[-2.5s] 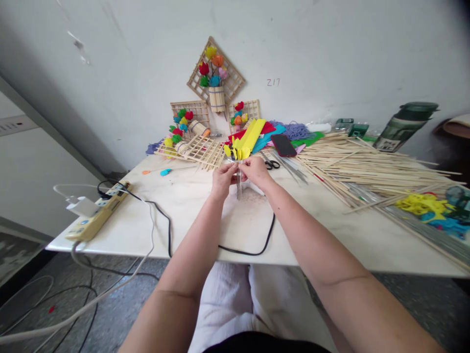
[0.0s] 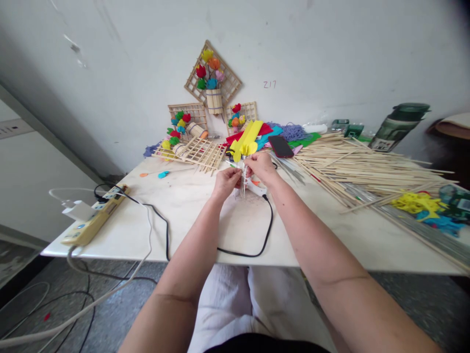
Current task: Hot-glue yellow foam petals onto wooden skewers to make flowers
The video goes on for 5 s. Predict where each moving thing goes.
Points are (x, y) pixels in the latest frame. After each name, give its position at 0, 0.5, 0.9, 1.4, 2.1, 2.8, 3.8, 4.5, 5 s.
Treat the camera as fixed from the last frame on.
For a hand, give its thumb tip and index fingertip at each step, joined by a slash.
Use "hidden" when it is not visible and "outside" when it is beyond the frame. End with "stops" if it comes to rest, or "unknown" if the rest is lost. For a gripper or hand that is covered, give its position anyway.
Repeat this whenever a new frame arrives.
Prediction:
yellow petal flower with stems: (244, 159) (244, 158) (244, 159) (244, 157) (237, 164) (237, 163) (238, 164) (236, 161) (233, 159)
left hand: (245, 171)/(244, 175) (245, 172)/(245, 174) (246, 172)/(245, 174) (243, 171)/(244, 174) (236, 165)/(238, 172) (239, 166)/(241, 172) (239, 166)/(242, 172) (240, 171)/(243, 170) (236, 169)/(236, 170)
right hand: (246, 163)/(247, 166) (245, 163)/(248, 166) (245, 164)/(247, 166) (245, 163)/(247, 165) (238, 171)/(241, 172) (237, 171)/(239, 172) (238, 170)/(239, 173) (238, 166)/(240, 171) (235, 157)/(239, 169)

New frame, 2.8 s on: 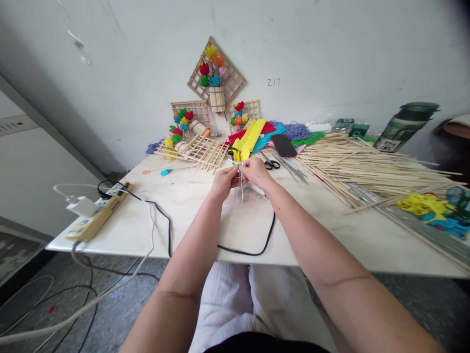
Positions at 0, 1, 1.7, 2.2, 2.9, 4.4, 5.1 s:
left hand: (242, 164)/(243, 170) (242, 164)/(244, 170) (243, 169)/(246, 169) (238, 168)/(239, 168) (244, 170)/(249, 169) (250, 171)/(252, 176) (247, 175)/(255, 175)
right hand: (239, 169)/(242, 171) (241, 169)/(241, 171) (240, 164)/(243, 170) (238, 155)/(241, 168) (244, 148)/(242, 156) (243, 151)/(240, 156) (258, 141)/(243, 144)

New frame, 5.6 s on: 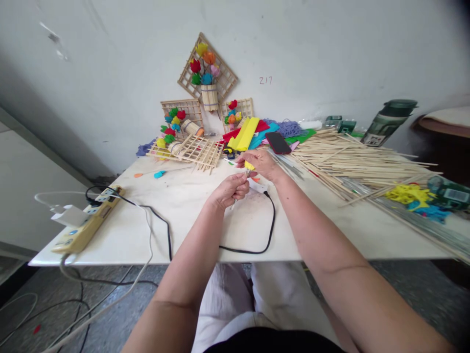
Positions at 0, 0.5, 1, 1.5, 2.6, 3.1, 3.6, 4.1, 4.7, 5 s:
yellow petal flower with stems: (248, 168) (249, 169) (239, 159) (245, 159) (242, 159) (243, 160) (242, 160) (243, 163) stops
left hand: (249, 176)/(256, 175) (250, 177)/(257, 176) (241, 165)/(241, 170) (245, 169)/(244, 173) (244, 167)/(246, 172) (245, 166)/(246, 173) (244, 166)/(246, 172) (246, 171)/(247, 173) (244, 169)/(249, 173) (244, 172)/(245, 176)
right hand: (241, 154)/(237, 162) (243, 155)/(235, 162) (245, 157)/(241, 160) (240, 161)/(238, 151) (241, 155)/(241, 147) (242, 155)/(242, 150) (243, 154)/(242, 147) (240, 152)/(247, 162) stops

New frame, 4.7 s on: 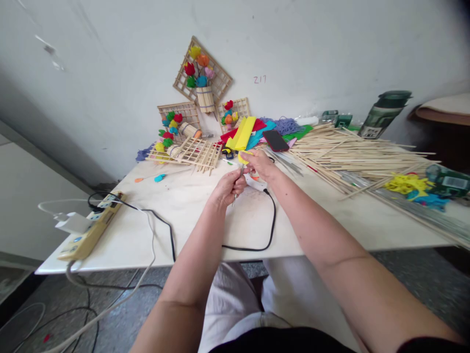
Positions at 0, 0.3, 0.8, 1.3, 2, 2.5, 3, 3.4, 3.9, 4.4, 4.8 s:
right hand: (237, 153)/(244, 158) (239, 153)/(245, 159) (246, 142)/(245, 161) (236, 153)/(241, 161) (243, 149)/(245, 159) (236, 165)/(235, 151) (242, 167)/(233, 152) (243, 165)/(233, 152) stops

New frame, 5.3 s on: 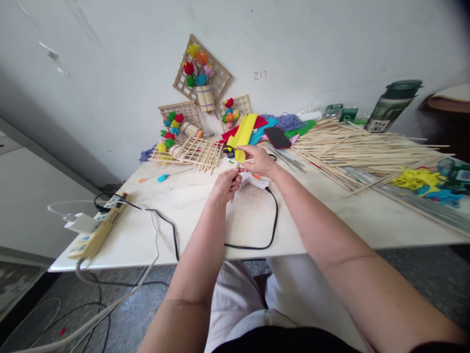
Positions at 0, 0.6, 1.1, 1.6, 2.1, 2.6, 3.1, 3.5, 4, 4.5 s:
right hand: (244, 163)/(233, 149) (245, 163)/(234, 150) (245, 163)/(234, 147) (239, 160)/(237, 160) (239, 158)/(238, 157) (240, 158)/(238, 153) (240, 160)/(241, 145) stops

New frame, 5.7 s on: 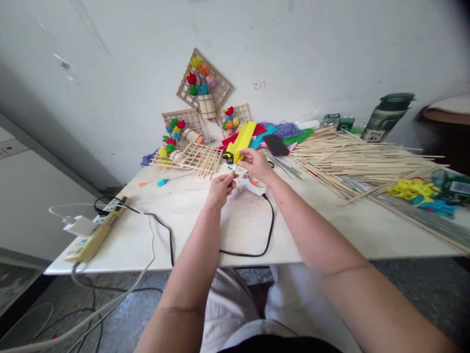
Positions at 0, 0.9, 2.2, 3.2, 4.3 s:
yellow petal flower with stems: (236, 161) (237, 161) (219, 160) (225, 161) (228, 162)
white hot glue gun: (250, 185) (250, 185) (245, 166) (243, 175) (244, 175)
left hand: (236, 171)/(238, 177) (236, 172)/(237, 178) (220, 170)/(224, 173) (224, 170)/(227, 175) (225, 170)/(230, 175)
right hand: (238, 163)/(237, 153) (238, 164)/(236, 153) (254, 175)/(254, 171) (238, 182)/(241, 185) (238, 181)/(245, 187)

